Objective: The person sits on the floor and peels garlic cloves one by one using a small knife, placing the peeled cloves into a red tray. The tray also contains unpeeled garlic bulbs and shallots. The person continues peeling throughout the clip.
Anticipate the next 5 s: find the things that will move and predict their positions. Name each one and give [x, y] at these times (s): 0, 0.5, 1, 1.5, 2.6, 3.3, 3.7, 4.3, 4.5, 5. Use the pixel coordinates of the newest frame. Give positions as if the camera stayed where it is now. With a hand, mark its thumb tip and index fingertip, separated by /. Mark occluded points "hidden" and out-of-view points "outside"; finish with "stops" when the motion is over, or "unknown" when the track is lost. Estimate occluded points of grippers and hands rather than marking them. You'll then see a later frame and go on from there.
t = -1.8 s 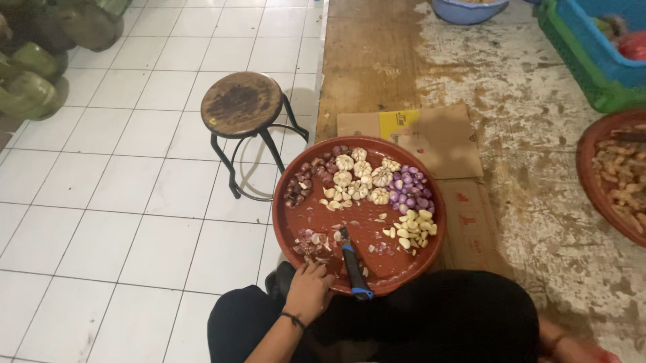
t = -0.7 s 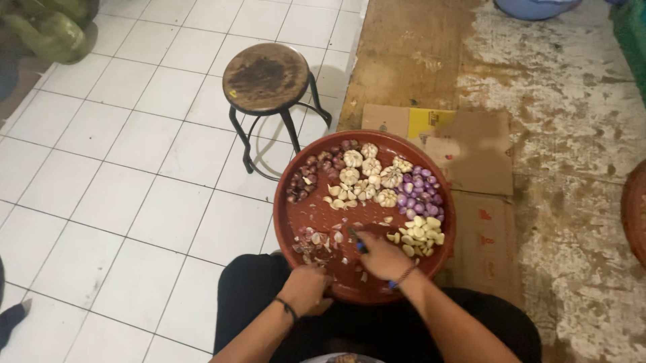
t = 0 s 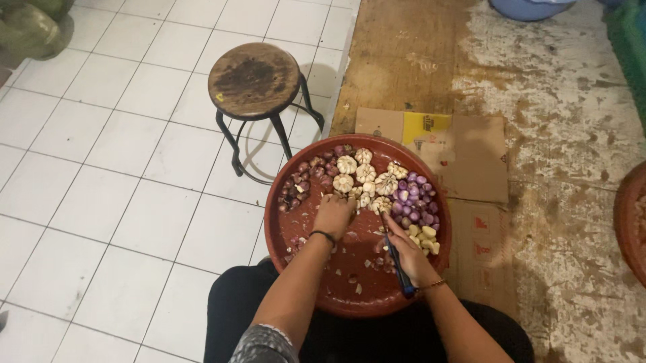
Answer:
small knife with blue and black handle: [397, 258] [388, 267] [355, 286] [348, 276] [352, 274] [365, 283] [365, 275] [358, 275] [360, 276] [363, 286]
garlic clove: hidden [340, 234] [336, 267] [333, 263] [335, 260] [341, 259] [321, 248] [337, 243] [338, 244] [341, 247]
left hand: [349, 212]/[349, 207] [342, 236]/[340, 231] [332, 269]/[333, 261] [335, 266]/[334, 259] [333, 264]/[332, 261] [341, 262]/[343, 254] [319, 250]/[323, 241] [335, 247]/[336, 237] [336, 247]/[338, 238] [339, 251]/[340, 241]
right hand: [393, 237]/[386, 216] [377, 250]/[370, 229] [347, 284]/[347, 264] [348, 275]/[346, 255] [347, 263]/[338, 259] [358, 250]/[347, 253] [353, 258]/[348, 245] [352, 264]/[347, 249] [351, 263]/[347, 248] [354, 258]/[350, 247]

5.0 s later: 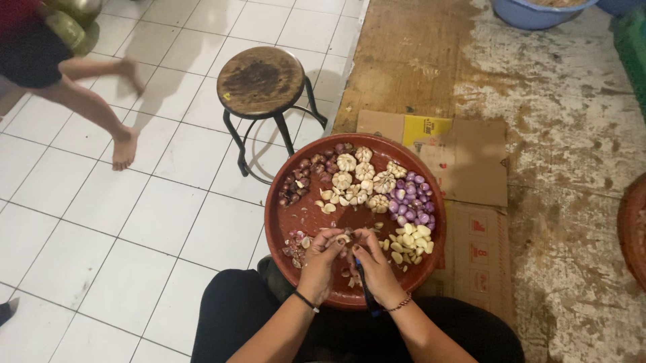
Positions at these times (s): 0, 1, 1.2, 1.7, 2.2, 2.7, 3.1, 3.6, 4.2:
small knife with blue and black handle: [362, 274] [363, 277] [362, 277] [359, 279] [361, 276] [366, 273] [343, 270] [344, 267] [356, 280]
garlic clove: [343, 238] [334, 241] [329, 240] [320, 245] [323, 246] [321, 250] [320, 252] [324, 252] [324, 248]
left hand: [340, 242]/[342, 232] [330, 246]/[337, 235] [323, 244]/[330, 233] [311, 246]/[324, 236] [321, 249]/[322, 242] [319, 256]/[323, 249] stops
right hand: [355, 248]/[351, 238] [355, 246]/[348, 242] [353, 249]/[348, 242] [348, 252]/[343, 245] [350, 250]/[347, 242] [352, 250]/[349, 242] [335, 265]/[333, 249] [339, 262]/[334, 248] [344, 260]/[335, 244]

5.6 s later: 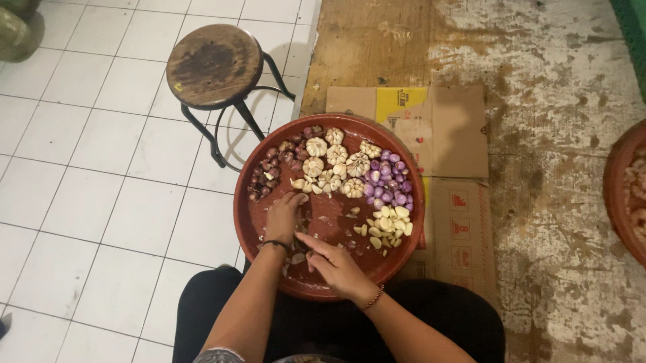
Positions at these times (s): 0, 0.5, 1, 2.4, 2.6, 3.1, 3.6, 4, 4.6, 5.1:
small knife with blue and black handle: [319, 258] [342, 259] [348, 254] [317, 288] [311, 288] [309, 273] [320, 285] [316, 288] [318, 273] [311, 278]
garlic clove: hidden hidden [308, 231] [295, 263] [294, 266] [293, 261] [301, 258] [294, 257] [288, 252] [292, 258]
left hand: [298, 206]/[302, 197] [301, 205]/[299, 196] [296, 235]/[299, 226] [297, 268]/[300, 260] [297, 269]/[298, 262] [295, 266]/[293, 261] [293, 264]/[299, 254] [297, 267]/[291, 246] [288, 260]/[290, 244] [293, 265]/[293, 248]
right hand: [312, 256]/[299, 234] [334, 235]/[327, 214] [338, 226]/[333, 212] [305, 279]/[303, 262] [300, 278]/[301, 266] [297, 265]/[301, 260] [307, 260]/[302, 263] [305, 261]/[297, 264] [309, 265]/[301, 251] [301, 271]/[293, 256]

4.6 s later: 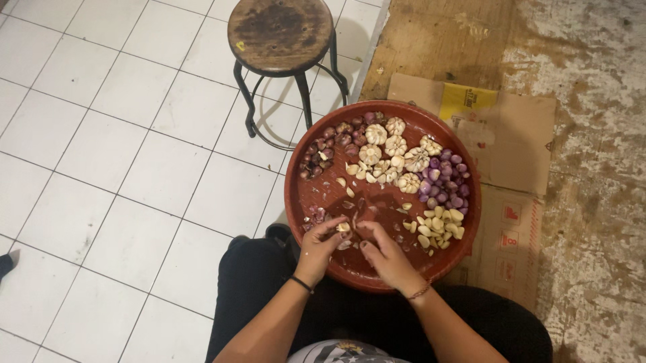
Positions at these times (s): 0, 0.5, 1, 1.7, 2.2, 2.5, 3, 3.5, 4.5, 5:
small knife with blue and black handle: [372, 252] [368, 256] [366, 255] [365, 252] [365, 252] [373, 257] [364, 251] [364, 252] [370, 266] [372, 262]

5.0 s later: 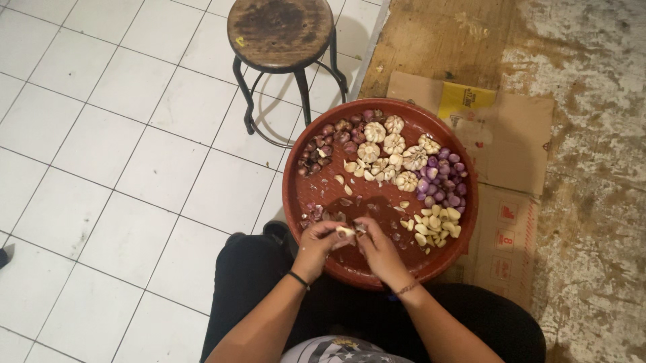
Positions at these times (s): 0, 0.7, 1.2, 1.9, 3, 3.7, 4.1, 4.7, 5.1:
small knife with blue and black handle: [371, 259] [366, 257] [367, 263] [362, 255] [358, 248] [359, 246] [370, 260] [373, 247] [370, 251]
garlic clove: [345, 231] [340, 229] [342, 226] [337, 224] [342, 226] [341, 228] [341, 225] [337, 224] [334, 219]
left hand: [344, 236]/[348, 228] [342, 233]/[346, 221] [342, 233]/[342, 220] [337, 230]/[341, 218] [342, 236]/[343, 225] [343, 235]/[341, 225] [339, 231]/[339, 221] [336, 228]/[334, 220] [333, 222]/[328, 216]
right hand: [359, 236]/[354, 222] [355, 242]/[347, 229] [357, 240]/[347, 230] [355, 239]/[348, 229] [353, 243]/[351, 225] [355, 237]/[353, 223] [359, 238]/[353, 221] [365, 226]/[358, 208] [356, 239]/[352, 211]

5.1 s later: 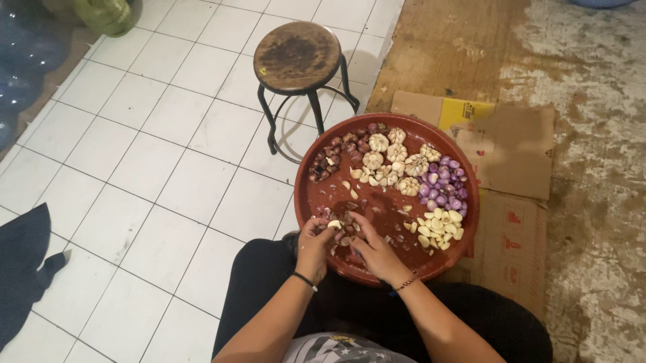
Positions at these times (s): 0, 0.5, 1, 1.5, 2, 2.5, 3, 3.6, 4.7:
small knife with blue and black handle: [366, 252] [358, 245] [371, 251] [352, 246] [353, 244] [365, 250] [357, 248] [353, 244] [362, 256]
right hand: [352, 240]/[349, 215] [351, 238]/[345, 222] [359, 228]/[355, 220] [345, 241]/[345, 220] [350, 243]/[347, 224] [356, 235]/[350, 223] [350, 245]/[342, 226] [349, 244]/[343, 228] [353, 241]/[345, 229]

